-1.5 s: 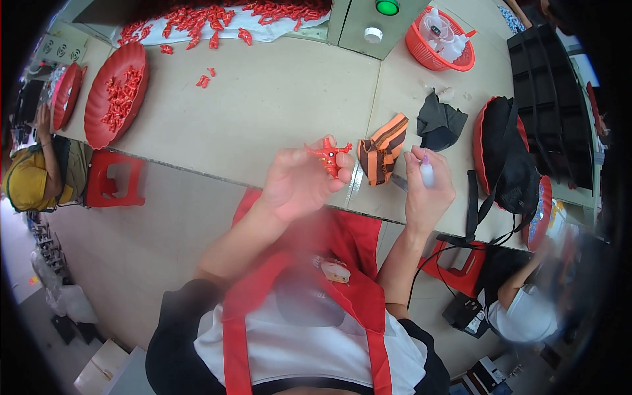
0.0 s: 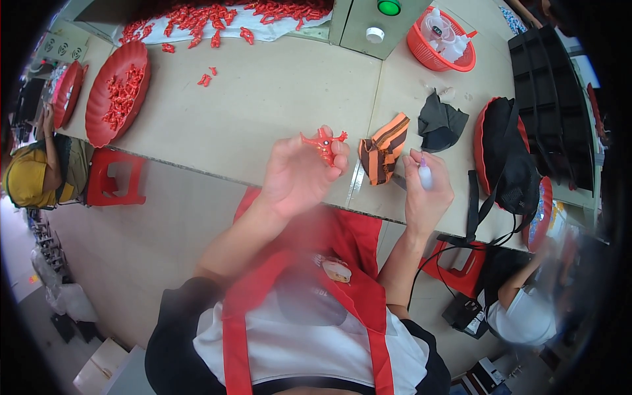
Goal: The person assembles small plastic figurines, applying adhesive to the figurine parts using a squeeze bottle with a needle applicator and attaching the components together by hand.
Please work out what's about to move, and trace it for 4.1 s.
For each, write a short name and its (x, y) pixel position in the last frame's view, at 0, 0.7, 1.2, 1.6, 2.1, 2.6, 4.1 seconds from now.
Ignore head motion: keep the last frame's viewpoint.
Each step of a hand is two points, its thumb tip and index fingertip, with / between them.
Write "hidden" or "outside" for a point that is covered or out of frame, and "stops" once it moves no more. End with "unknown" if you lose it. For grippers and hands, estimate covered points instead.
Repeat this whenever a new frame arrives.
red plastic figurine: (325, 146) (348, 164) (349, 167) (350, 165) (197, 75) hidden hidden
white squeeze bottle with purple needle tip: (426, 176) (401, 183) (398, 183) (397, 181) (397, 171) (403, 178) (409, 218)
left hand: (295, 132)/(324, 132) (345, 175)/(343, 154) (347, 178)/(345, 162) (340, 174)/(344, 157) (200, 83)/(189, 69) (122, 70)/(118, 70) (319, 159)/(337, 137)
right hand: (408, 160)/(416, 155) (371, 175)/(373, 162) (368, 177)/(371, 169) (366, 175)/(371, 166) (373, 164)/(379, 147) (381, 170)/(385, 158) (389, 225)/(420, 196)

